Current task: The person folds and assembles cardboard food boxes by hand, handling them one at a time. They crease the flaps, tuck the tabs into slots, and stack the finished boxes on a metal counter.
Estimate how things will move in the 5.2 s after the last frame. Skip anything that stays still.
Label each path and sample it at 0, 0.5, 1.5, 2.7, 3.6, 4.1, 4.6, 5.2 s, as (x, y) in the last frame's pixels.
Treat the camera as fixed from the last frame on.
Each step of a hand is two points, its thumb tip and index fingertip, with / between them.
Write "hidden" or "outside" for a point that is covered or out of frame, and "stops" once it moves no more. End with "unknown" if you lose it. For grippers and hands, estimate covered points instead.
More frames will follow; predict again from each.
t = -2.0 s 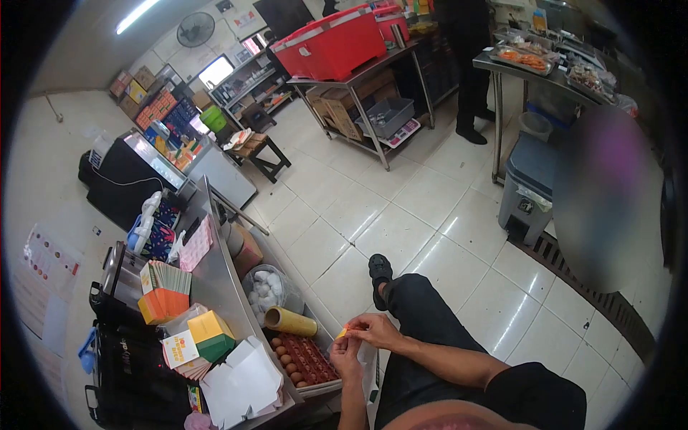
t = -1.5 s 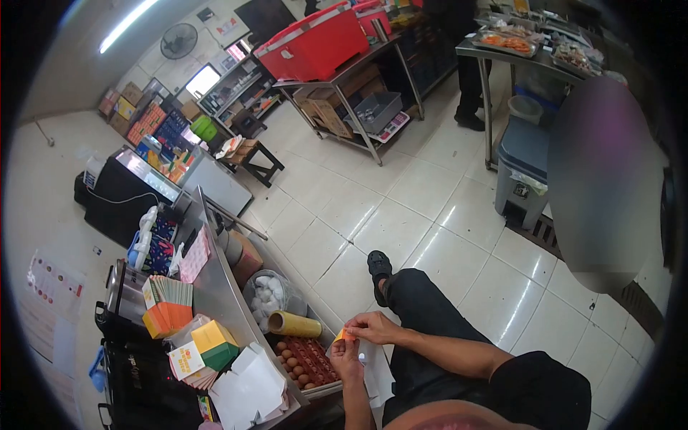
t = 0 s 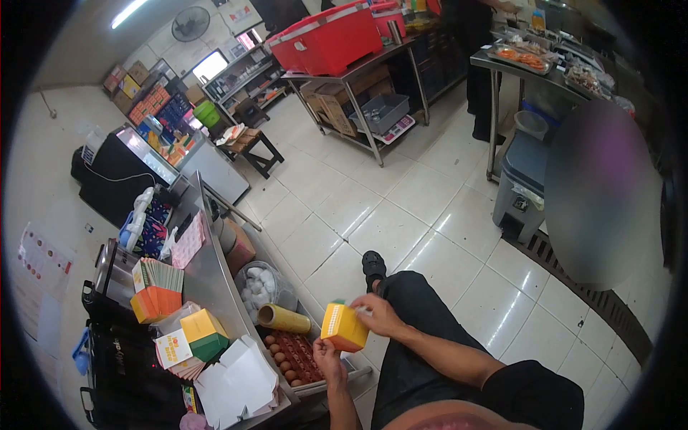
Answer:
yellow, green and orange cardboard food box: (344, 326) (344, 325) (338, 338) (350, 357) (341, 352) (317, 336) (340, 318) (353, 344)
left hand: (325, 338)/(328, 336) (312, 336)/(306, 327) (352, 352)/(351, 355) (372, 346)/(368, 337) (345, 347)/(346, 343) (351, 327)/(347, 325) (373, 345)/(367, 335) (324, 329)/(328, 328)
right hand: (356, 317)/(352, 306) (349, 331)/(343, 318) (362, 345)/(360, 339) (366, 341)/(371, 335) (363, 350)/(356, 348) (360, 324)/(358, 325) (353, 329)/(350, 305) (350, 330)/(348, 327)

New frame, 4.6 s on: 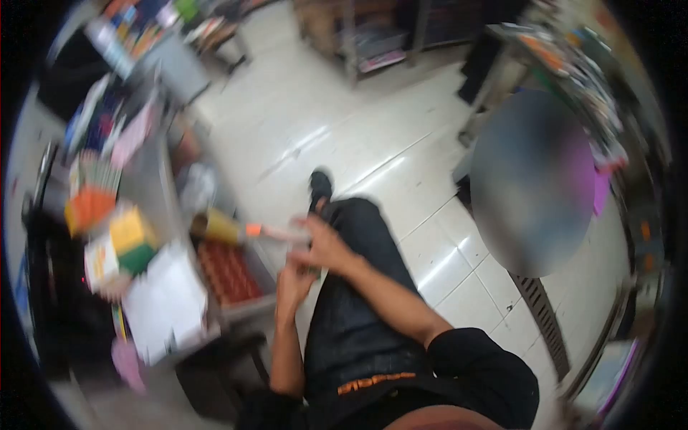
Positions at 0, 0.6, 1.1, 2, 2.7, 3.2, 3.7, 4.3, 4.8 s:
yellow, green and orange cardboard food box: (282, 234) (292, 268) (288, 273) (285, 269) (277, 269) (277, 272) (280, 271) (295, 269) (297, 272)
left hand: (313, 272)/(308, 259) (262, 245)/(266, 245) (276, 245)/(275, 251) (287, 250)/(281, 246) (287, 253)/(277, 245) (286, 253)/(276, 248) (289, 253)/(279, 246) (284, 247)/(280, 241) (272, 247)/(264, 244)
right hand: (295, 250)/(296, 222) (292, 251)/(289, 247) (290, 244)/(292, 240) (291, 248)/(287, 243) (291, 254)/(286, 253) (292, 258)/(290, 257) (293, 255)/(290, 256) (292, 249)/(287, 244) (288, 254)/(284, 239)

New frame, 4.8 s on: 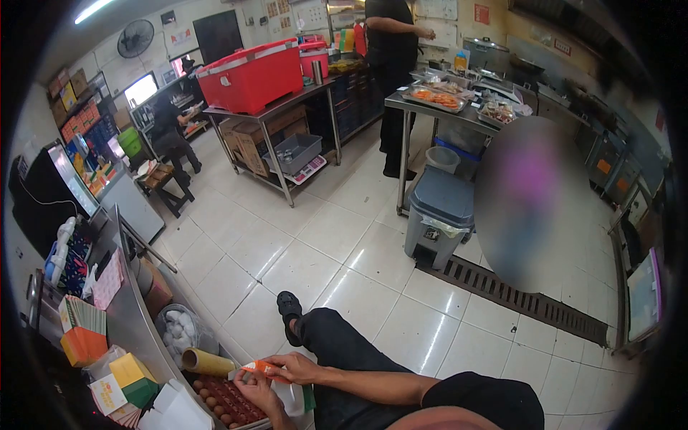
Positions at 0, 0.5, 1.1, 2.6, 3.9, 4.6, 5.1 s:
yellow, green and orange cardboard food box: (282, 385) (291, 393) (248, 364) (239, 371) (242, 393) (253, 390) (280, 396)
left hand: (254, 370)/(248, 369) (259, 377)/(257, 377) (228, 382)/(222, 382) (278, 377)/(277, 375) (263, 376)/(264, 374) (269, 374)/(275, 370) (264, 382)/(257, 377)
right hand: (268, 373)/(262, 361) (270, 377)/(265, 372) (273, 353)/(271, 339) (281, 366)/(273, 361) (273, 377)/(267, 369) stops

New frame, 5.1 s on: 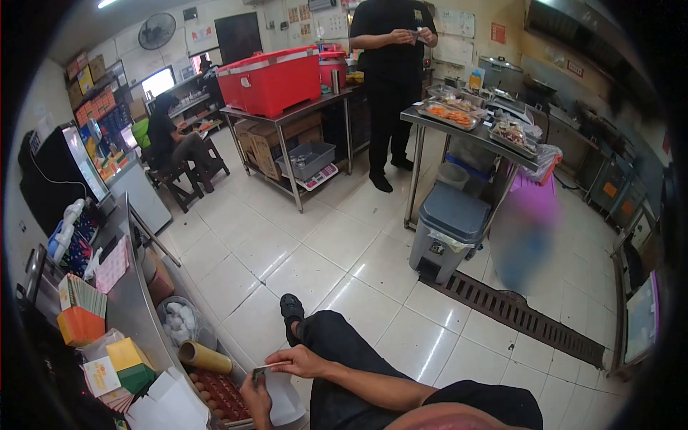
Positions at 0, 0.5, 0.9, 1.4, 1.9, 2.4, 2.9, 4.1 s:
yellow, green and orange cardboard food box: (279, 391) (270, 379) (274, 370) (292, 367) (190, 300) (168, 301) (180, 323) (155, 414)
yellow, green and orange cardboard food box: (120, 368) (120, 368) (120, 368) (120, 368) (120, 368) (118, 363) (99, 348) (194, 349)
left hand: (264, 377)/(258, 372) (246, 373)/(252, 367) (251, 373)/(258, 373) (232, 381)/(235, 374) outside/(233, 423) (129, 385)/(114, 360) (101, 360)/(86, 347) (163, 382)/(149, 367)
right hand: (276, 371)/(267, 359) (273, 364)/(271, 367) (275, 358)/(276, 367) (294, 367)/(284, 369) (174, 330)/(171, 328) (145, 349)/(148, 342) (159, 386)/(159, 374) (250, 384)/(244, 359)

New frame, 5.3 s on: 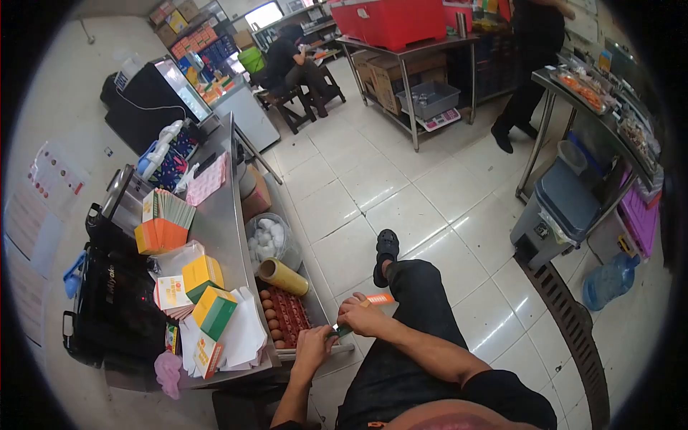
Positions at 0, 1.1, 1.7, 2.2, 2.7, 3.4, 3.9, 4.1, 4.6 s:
yellow, green and orange cardboard food box: (357, 315) (354, 328) (338, 324) (325, 325) (322, 317) (341, 318) (347, 296) (350, 292) (353, 279)
left hand: (337, 339)/(332, 331) (356, 344)/(359, 344) (365, 329)/(366, 324) (356, 329)/(357, 322) (351, 328)/(352, 324) (355, 325)/(353, 322) (367, 329)/(367, 323) (366, 332)/(364, 323) (349, 318)/(347, 312)
right hand: (348, 325)/(342, 323) (358, 330)/(368, 328) (360, 321)/(362, 315) (360, 324)/(359, 316) (354, 325)/(355, 318) (359, 321)/(353, 313) (352, 304)/(358, 287) (353, 299)/(356, 287) (366, 282)/(367, 280)

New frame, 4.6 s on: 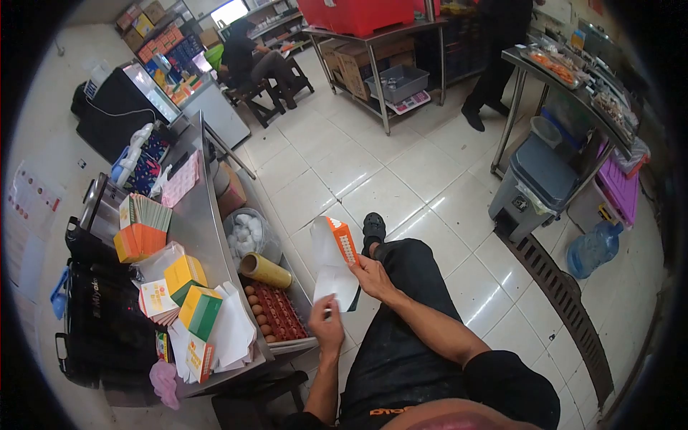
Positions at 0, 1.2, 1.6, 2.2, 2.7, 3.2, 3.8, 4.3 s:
yellow, green and orange cardboard food box: (200, 325) (200, 325) (200, 325) (200, 325) (179, 325) (363, 304) (399, 311) (389, 312)
yellow, green and orange cardboard food box: (337, 263) (321, 292) (325, 301) (338, 281) (334, 280) (439, 222) (447, 308) (430, 307)
left hand: (337, 302)/(334, 297) (303, 297)/(305, 299) (307, 307)/(305, 306) (211, 338)/(178, 333) (167, 336)/(165, 332) (335, 314)/(331, 294) (409, 328)/(418, 306) (371, 309)/(362, 290)
right hand: (350, 264)/(351, 262) (341, 287)/(331, 293) (347, 307)/(333, 306) (362, 280)/(340, 278) (357, 276)/(334, 270) (444, 244)/(437, 227) (433, 330)/(460, 303) (417, 325)/(448, 297)

